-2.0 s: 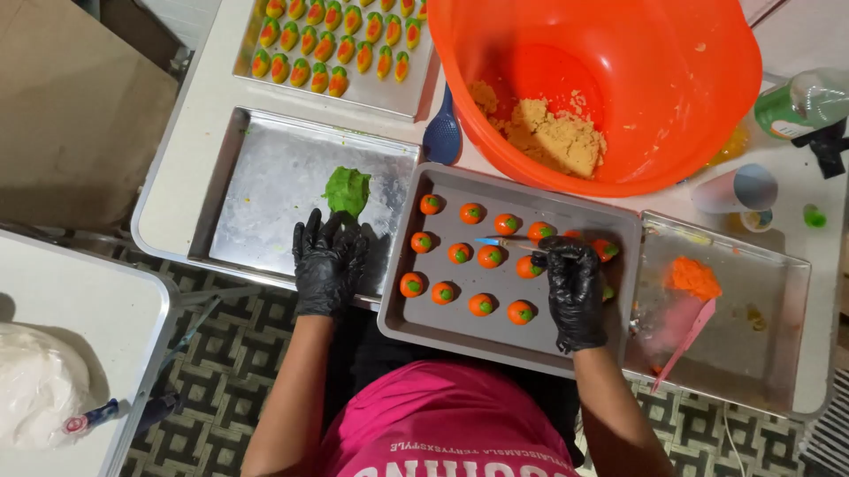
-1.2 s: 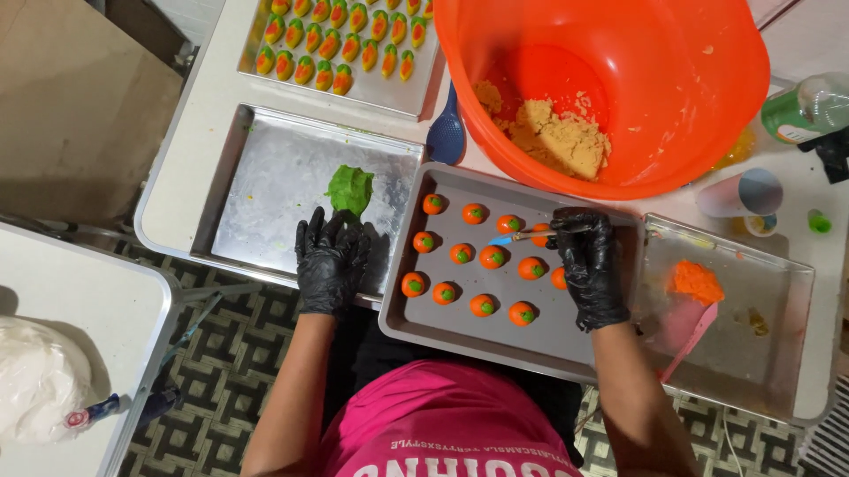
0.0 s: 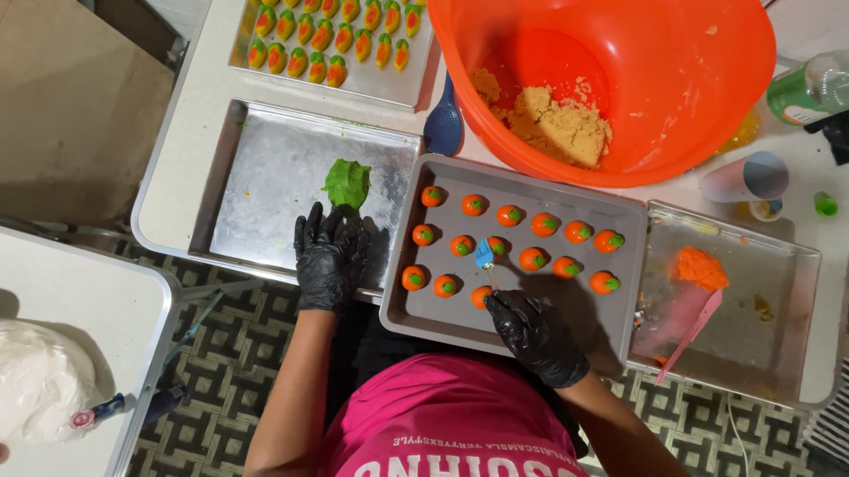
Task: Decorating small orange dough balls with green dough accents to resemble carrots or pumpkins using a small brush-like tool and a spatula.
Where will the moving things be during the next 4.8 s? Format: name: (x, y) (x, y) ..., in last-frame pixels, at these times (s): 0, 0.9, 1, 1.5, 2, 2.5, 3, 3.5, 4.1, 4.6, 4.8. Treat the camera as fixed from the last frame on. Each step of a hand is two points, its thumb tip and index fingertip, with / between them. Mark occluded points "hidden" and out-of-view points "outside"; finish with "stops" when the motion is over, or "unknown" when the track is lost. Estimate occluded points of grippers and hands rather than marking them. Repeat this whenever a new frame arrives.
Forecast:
small pastry brush with blue silicone head and clear handle: (494, 282) (514, 295) (513, 295) (514, 291) (512, 289) (601, 280) (779, 182) (825, 191) (802, 236) (597, 277) (590, 276)
right hand: (495, 318)/(487, 299) (523, 323)/(516, 311) (514, 322)/(513, 308) (522, 320)/(524, 297) (512, 317)/(518, 306) (666, 276)/(667, 300) (792, 182)/(781, 174) (846, 215)/outside (787, 306)/(841, 265) (648, 282)/(652, 280) (638, 281)/(641, 277)

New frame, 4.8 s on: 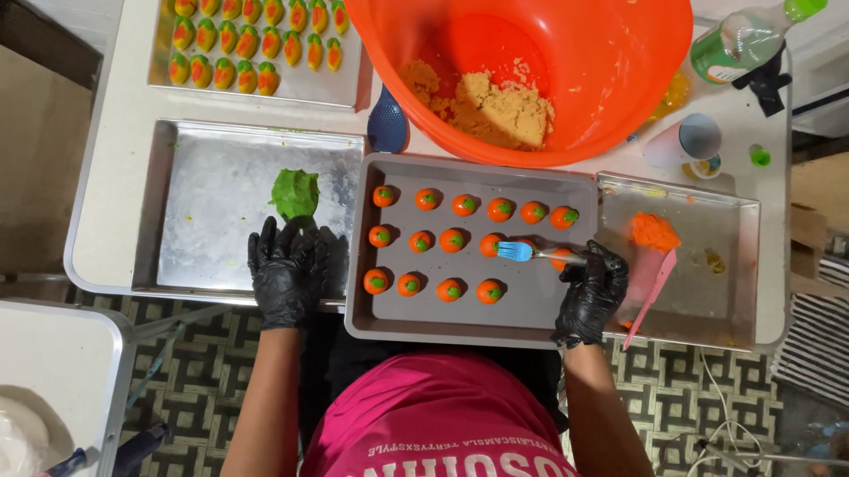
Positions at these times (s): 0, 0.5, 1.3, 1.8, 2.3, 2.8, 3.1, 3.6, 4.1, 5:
small pastry brush with blue silicone head and clear handle: (548, 254) (552, 249) (755, 166) (736, 128) (730, 156) (751, 166) (758, 174) (769, 161) (615, 246) (524, 277)
right hand: (594, 253)/(596, 249) (595, 248)/(598, 246) (797, 195)/(804, 184) (786, 129)/(762, 118) (748, 162)/(748, 150) (794, 175)/(801, 169) (805, 180)/(807, 172) (844, 212)/(822, 176) (659, 283)/(663, 279) (554, 289)/(558, 282)

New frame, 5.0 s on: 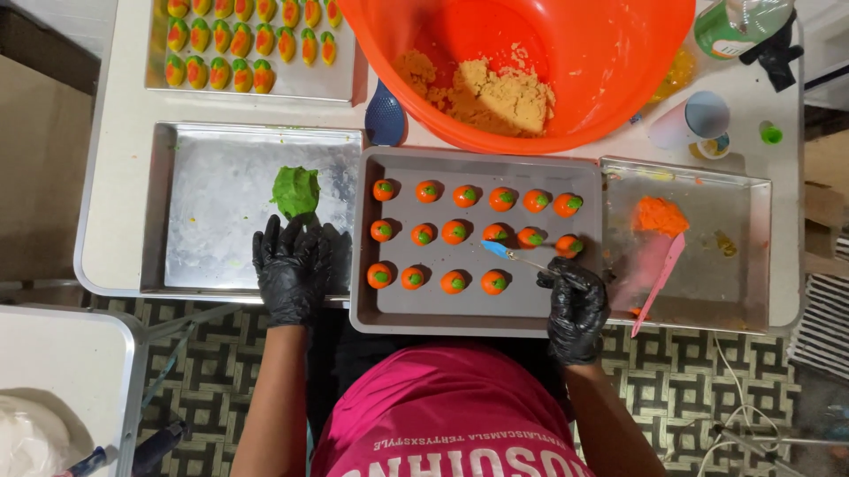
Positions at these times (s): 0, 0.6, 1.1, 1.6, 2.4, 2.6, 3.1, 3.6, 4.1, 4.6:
small pastry brush with blue silicone head and clear handle: (528, 264) (537, 215) (560, 215) (546, 272) (578, 268) (582, 248) (599, 238) (592, 278) (607, 277) (646, 271)
right hand: (558, 274)/(563, 268) (590, 211)/(587, 204) (609, 200)/(613, 195) (563, 296)/(571, 289) (575, 303)/(576, 293) (608, 268)/(611, 255) (645, 232)/(662, 220) (619, 301)/(624, 288) (641, 306)/(641, 290) (690, 279)/(682, 273)

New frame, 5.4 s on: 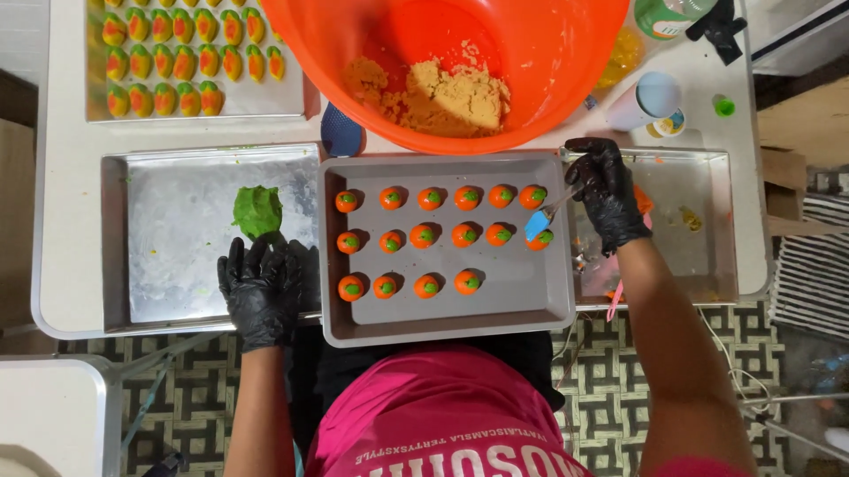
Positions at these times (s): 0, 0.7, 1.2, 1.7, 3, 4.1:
small pastry brush with blue silicone head and clear handle: (560, 203) (705, 113) (669, 94) (729, 104) (375, 293) (380, 273)
right hand: (580, 160)/(575, 142) (800, 106)/(788, 88) (672, 99)/(671, 60) (768, 128)/(806, 84) (406, 278)/(402, 263) (407, 250)/(405, 232)

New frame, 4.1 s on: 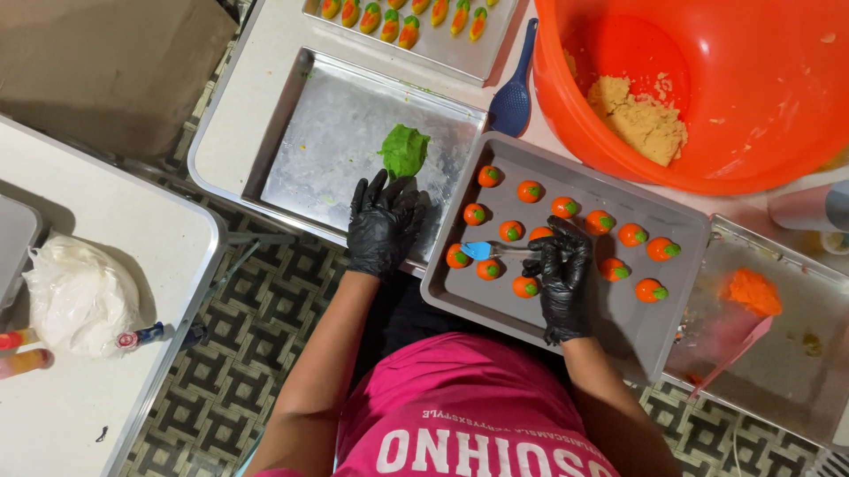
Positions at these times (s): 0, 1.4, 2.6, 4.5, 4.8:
small pastry brush with blue silicone head and clear handle: (511, 252) outside outside (581, 279) (538, 290)
right hand: (548, 243)/(554, 225) outside outside (667, 299)/(670, 305) (585, 306)/(593, 281)

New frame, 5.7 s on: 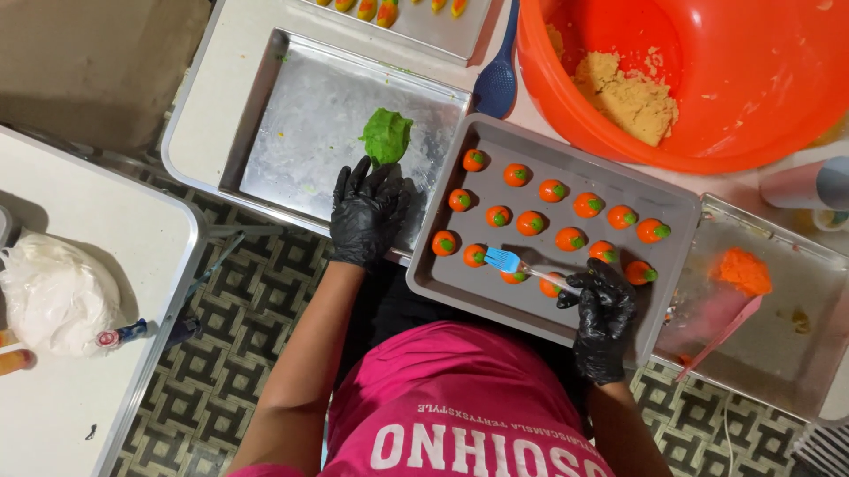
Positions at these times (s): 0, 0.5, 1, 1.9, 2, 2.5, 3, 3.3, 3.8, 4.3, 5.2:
small pastry brush with blue silicone head and clear handle: (537, 273) (538, 254) (545, 254) (493, 292) (497, 290) (552, 299) (588, 286) (559, 290) (577, 290) outside outside
right hand: (585, 287)/(595, 262) (579, 268)/(589, 250) (586, 261)/(601, 240) (513, 311)/(526, 296) (510, 313)/(520, 300) (586, 339)/(594, 329) (612, 312)/(631, 308) (604, 293)/(610, 285) (622, 289)/(633, 285) outside outside

